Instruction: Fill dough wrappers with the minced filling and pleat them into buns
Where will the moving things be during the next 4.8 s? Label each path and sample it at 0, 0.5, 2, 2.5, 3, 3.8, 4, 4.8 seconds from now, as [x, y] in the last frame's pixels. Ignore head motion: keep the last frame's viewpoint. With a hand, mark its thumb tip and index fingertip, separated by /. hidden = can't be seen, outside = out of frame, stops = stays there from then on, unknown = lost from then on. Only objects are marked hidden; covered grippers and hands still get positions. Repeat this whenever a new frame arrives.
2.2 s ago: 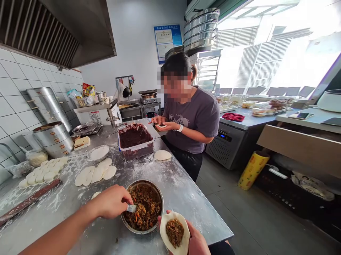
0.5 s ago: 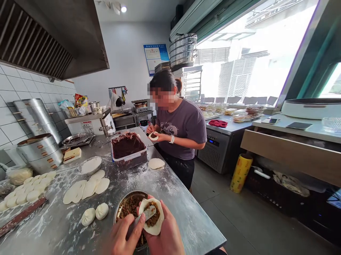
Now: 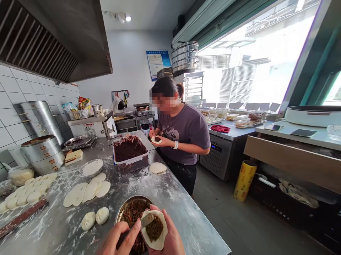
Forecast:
dough wrapper with minced filling: [154, 229] [167, 229] [167, 234] [161, 236] [173, 245] outside [175, 247] outside
flat metal filling spatula: hidden hidden [139, 215] [136, 221] [133, 227] [123, 230] [124, 226] [132, 233]
right hand: [160, 205]/[152, 205] [168, 210]/[164, 205] [168, 214]/[164, 212] [166, 211]/[159, 212] [173, 222]/[168, 213] [178, 239]/[178, 235] [174, 229]/[174, 229] [176, 231]/[173, 232]

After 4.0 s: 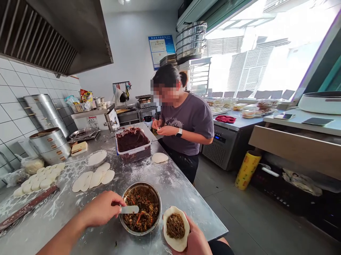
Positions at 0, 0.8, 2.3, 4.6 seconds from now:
dough wrapper with minced filling: [176, 227] [178, 235] [173, 221] [157, 211]
flat metal filling spatula: [128, 210] [135, 216] [134, 209] hidden
left hand: [119, 209]/[125, 212] [130, 213]/[136, 217] [127, 208]/[133, 210] unknown
right hand: [175, 212]/[175, 212] [177, 214]/[174, 215] [175, 207]/[173, 202] [164, 193]/[157, 191]

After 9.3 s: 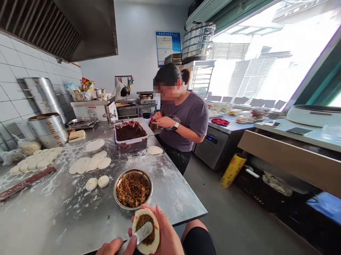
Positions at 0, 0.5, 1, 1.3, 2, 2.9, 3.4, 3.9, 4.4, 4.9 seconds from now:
dough wrapper with minced filling: [146, 231] outside outside outside outside outside outside outside outside outside
right hand: [157, 202]/[145, 207] outside outside outside outside outside outside outside outside outside

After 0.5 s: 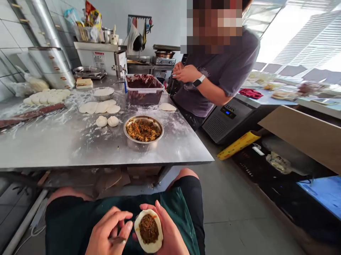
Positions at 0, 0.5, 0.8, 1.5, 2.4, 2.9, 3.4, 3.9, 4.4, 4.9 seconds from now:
dough wrapper with minced filling: [149, 230] [138, 245] [135, 242] [136, 243] [138, 240] [137, 237] [136, 236] [138, 233] [137, 231] [136, 230]
flat metal filling spatula: hidden [120, 238] [122, 239] [125, 249] [130, 246] [135, 246] [139, 247] [128, 243] [136, 244] [139, 243]
right hand: [156, 200]/[143, 207] [137, 236]/[131, 227] [132, 233]/[129, 231] [130, 232]/[128, 235] [133, 232]/[130, 226] [129, 228]/[129, 229] [131, 233]/[131, 232] [134, 226]/[128, 223] [129, 223]/[129, 227] [129, 232]/[129, 225]

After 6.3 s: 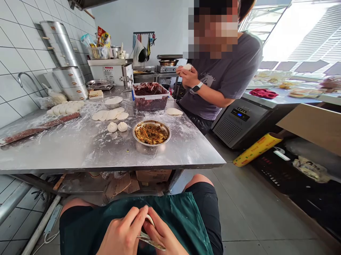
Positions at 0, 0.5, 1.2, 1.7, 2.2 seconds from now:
dough wrapper with minced filling: [148, 225] [149, 228] [149, 232] stops
flat metal filling spatula: [151, 242] [148, 247] [151, 249] [146, 250] [145, 249]
left hand: [134, 226]/[146, 216] [135, 228]/[147, 220] [137, 230]/[150, 220] [135, 228]/[148, 222] [136, 231]/[146, 226]
right hand: [147, 220]/[139, 221] [144, 222]/[139, 227] [151, 204]/[141, 222] stops

